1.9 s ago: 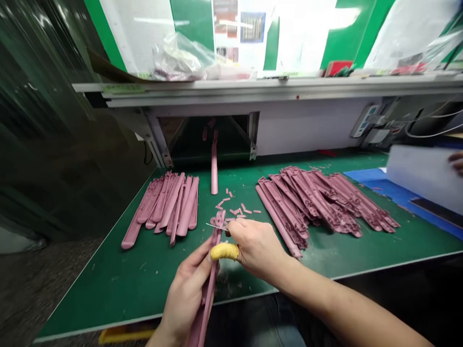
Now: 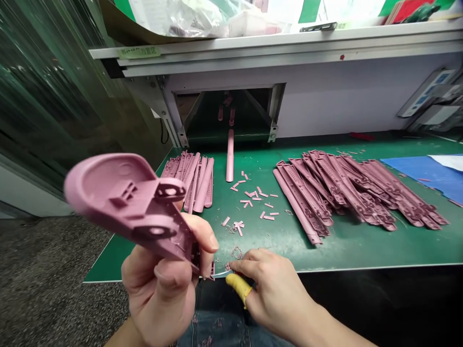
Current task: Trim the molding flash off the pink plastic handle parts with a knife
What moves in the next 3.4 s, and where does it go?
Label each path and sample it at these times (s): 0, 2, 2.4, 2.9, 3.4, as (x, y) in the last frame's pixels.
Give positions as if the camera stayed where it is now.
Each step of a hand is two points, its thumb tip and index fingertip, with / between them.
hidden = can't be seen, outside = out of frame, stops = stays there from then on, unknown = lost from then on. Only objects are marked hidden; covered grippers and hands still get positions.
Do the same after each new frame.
pink plastic handle shell with rounded end: (156, 222) (187, 213) (174, 225) (205, 265) (177, 255)
red-handled trimming knife: (235, 273) (269, 238) (266, 254) (263, 247) (261, 225)
left hand: (199, 257)/(183, 196) (201, 238)/(236, 234) (195, 248)/(235, 235) (222, 273)/(239, 238) (219, 256)/(236, 229)
right hand: (234, 277)/(230, 273) (246, 261)/(254, 239) (248, 255)/(270, 258) (253, 249)/(267, 253) (243, 235)/(261, 232)

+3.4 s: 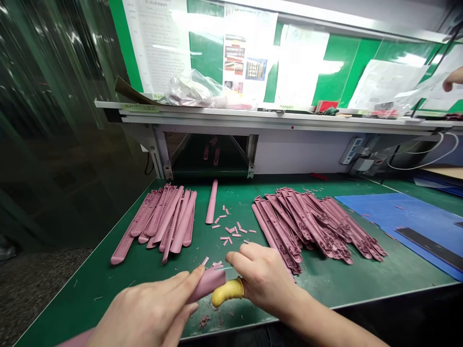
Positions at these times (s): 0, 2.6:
pink plastic handle shell with rounded end: (145, 310) (268, 237)

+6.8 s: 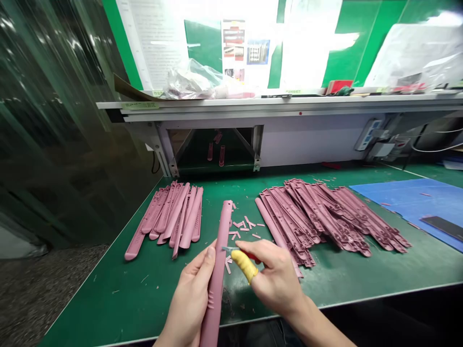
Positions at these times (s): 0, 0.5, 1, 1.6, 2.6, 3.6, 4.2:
pink plastic handle shell with square end: (218, 276) (212, 281) (214, 300) (208, 280) (219, 277) (120, 237) (162, 282)
red-handled trimming knife: (240, 253) (251, 244) (236, 251) (241, 248) (245, 251) (232, 306) (254, 271)
left hand: (219, 247)/(223, 241) (220, 265)/(223, 259) (224, 270)/(225, 256) (213, 252)/(213, 239) (217, 266)/(218, 254) (121, 277)/(143, 227) (195, 291)/(216, 260)
right hand: (238, 258)/(235, 246) (242, 246)/(239, 242) (221, 267)/(239, 264) (240, 252)/(228, 243) (233, 253)/(232, 258) (227, 307)/(219, 311) (252, 274)/(242, 280)

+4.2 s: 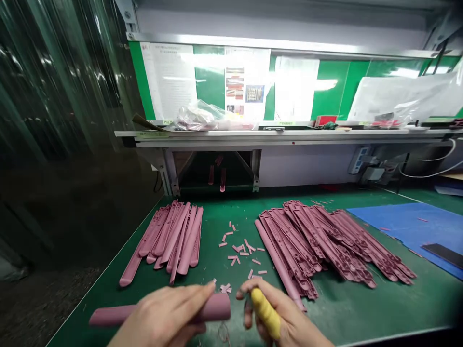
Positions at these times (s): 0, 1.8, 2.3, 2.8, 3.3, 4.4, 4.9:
pink plastic handle shell with square end: (161, 311) hidden (193, 306) (194, 306) (191, 295) (187, 236) hidden
pink plastic handle shell: (223, 179) (223, 179) (223, 179) (223, 179) (223, 179) (223, 179) (206, 213)
red-handled trimming knife: (253, 301) (263, 272) outside outside outside (233, 207) (227, 201)
right hand: (250, 304)/(240, 312) (248, 276)/(250, 296) outside outside outside (227, 208)/(230, 202) (206, 202)/(210, 210)

